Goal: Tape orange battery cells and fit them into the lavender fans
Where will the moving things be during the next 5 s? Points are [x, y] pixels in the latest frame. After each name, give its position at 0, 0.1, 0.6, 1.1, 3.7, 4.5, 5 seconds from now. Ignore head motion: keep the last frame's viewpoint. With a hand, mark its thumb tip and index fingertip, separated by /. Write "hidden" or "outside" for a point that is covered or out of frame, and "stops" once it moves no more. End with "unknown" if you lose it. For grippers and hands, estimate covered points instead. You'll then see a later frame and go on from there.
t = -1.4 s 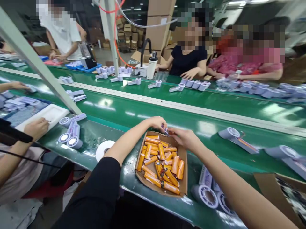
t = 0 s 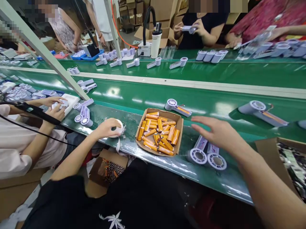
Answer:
white tape roll: [116, 128] [113, 127] [114, 125] [119, 131] [122, 132] [122, 132] hidden
lavender fan: [80, 115] [80, 115] [80, 115] [80, 115] [157, 98] [164, 97] [169, 96]
orange battery cell: hidden hidden hidden hidden [214, 109] [167, 96] [174, 96]
left hand: [121, 132]/[121, 128] [111, 138]/[112, 132] [112, 136]/[114, 130] [119, 141]/[120, 134] [153, 102]/[156, 101] [165, 92]/[164, 94] [168, 92]/[166, 93]
right hand: [192, 125]/[187, 121] [190, 142]/[184, 138] [123, 170]/[128, 171] [152, 128]/[152, 123] [209, 122]/[229, 110] [165, 101]/[163, 97] [169, 97]/[168, 96]

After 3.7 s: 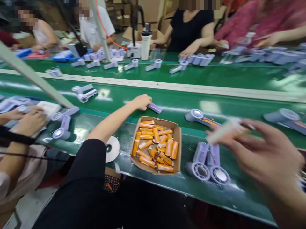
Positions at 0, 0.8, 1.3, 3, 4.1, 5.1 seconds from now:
white tape roll: [110, 149] [110, 149] hidden hidden [124, 142] [133, 155]
lavender fan: [151, 106] [158, 104] [164, 104] [191, 129] stops
orange battery cell: [227, 132] [161, 105] [166, 104] [232, 112] stops
orange battery cell: hidden hidden hidden hidden [148, 130] [158, 167]
left hand: [146, 108]/[150, 108] [158, 98]/[157, 100] [161, 98]/[159, 99] unknown
right hand: [216, 141]/[237, 127] [160, 108]/[157, 104] [164, 104]/[162, 103] [137, 168]/[140, 160] [148, 130]/[145, 128] [162, 157]/[160, 148]

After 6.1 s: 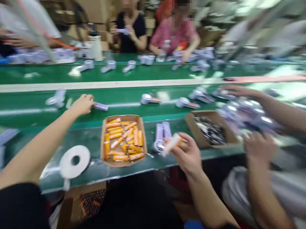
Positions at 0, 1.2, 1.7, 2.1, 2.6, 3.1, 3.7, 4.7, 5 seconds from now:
white tape roll: [75, 162] [75, 162] [75, 162] [75, 162] [77, 159] [80, 158] [88, 158] [107, 169] [116, 172]
lavender fan: [96, 105] [115, 103] [118, 104] [119, 105] [148, 104] stops
orange battery cell: [174, 144] [116, 104] [126, 104] [136, 103] [153, 103] stops
orange battery cell: hidden hidden hidden hidden hidden hidden hidden [141, 157] [140, 168]
left hand: [103, 109]/[98, 109] [115, 99]/[113, 99] [119, 96]/[114, 98] unknown
right hand: [172, 148]/[175, 138] [117, 109]/[114, 106] [119, 105]/[116, 104] [120, 106]/[120, 106] [165, 153]/[160, 151] [102, 196]/[99, 189] [106, 220]/[116, 215] [135, 167]/[144, 153] [135, 173]/[148, 168]

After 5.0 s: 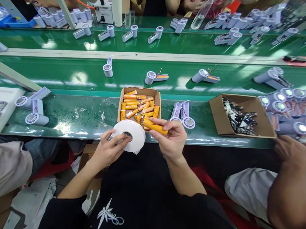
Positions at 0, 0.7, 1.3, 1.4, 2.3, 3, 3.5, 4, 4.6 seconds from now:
white tape roll: [129, 135] [129, 131] [96, 127] [99, 126] [99, 126] [99, 126] [99, 126] [91, 129] [81, 118]
lavender fan: [108, 68] [108, 68] [108, 68] [108, 68] [130, 76] [134, 80] [137, 77] [150, 75] [150, 75]
orange battery cell: [156, 128] [157, 124] [154, 139] [149, 142] [172, 124] [138, 82] [143, 81] [156, 77] [156, 77]
left hand: [122, 143]/[130, 139] [131, 142]/[135, 135] [99, 136]/[98, 125] [103, 122]/[103, 111] [127, 79]/[127, 79] [135, 69]/[135, 71] [131, 76]/[131, 70] [97, 141]/[96, 131] [89, 131]/[84, 119]
right hand: [150, 131]/[164, 130] [151, 127]/[153, 119] [154, 143]/[159, 135] [152, 145]/[159, 140] [170, 121]/[174, 107] [136, 82]/[134, 78] [139, 81]/[138, 79] [127, 100]/[127, 96] [117, 159]/[119, 160]

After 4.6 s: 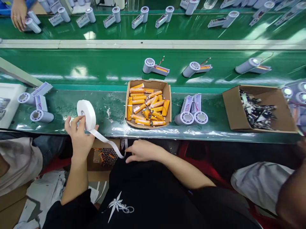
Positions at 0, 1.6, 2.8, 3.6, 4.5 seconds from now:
white tape roll: [87, 115] hidden [114, 112] [114, 112] [109, 116]
lavender fan: [42, 112] hidden [136, 65] [138, 71] hidden
orange battery cell: hidden [179, 118] [182, 75] [142, 70] hidden
right hand: [125, 156]/[127, 156] [159, 117]/[161, 110] [165, 87]/[166, 69] [142, 76]/[139, 68] unknown

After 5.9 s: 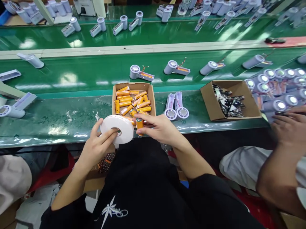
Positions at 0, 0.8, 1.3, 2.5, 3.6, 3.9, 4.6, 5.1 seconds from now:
white tape roll: [117, 129] [111, 129] [98, 120] stops
lavender fan: [17, 107] [17, 107] [20, 105] hidden [127, 74] [127, 74] [134, 70] [134, 70]
orange battery cell: [140, 125] [200, 98] [178, 126] [126, 72] [130, 73] [131, 74] [136, 74] [143, 74]
left hand: [109, 139]/[120, 134] [114, 145]/[120, 136] [28, 106]/[22, 102] unknown
right hand: [134, 131]/[130, 117] [193, 98]/[196, 92] [175, 128]/[177, 121] [123, 78]/[124, 70] [130, 79]/[129, 73] [130, 79]/[128, 74] [136, 85]/[133, 82] [112, 141]/[113, 134]

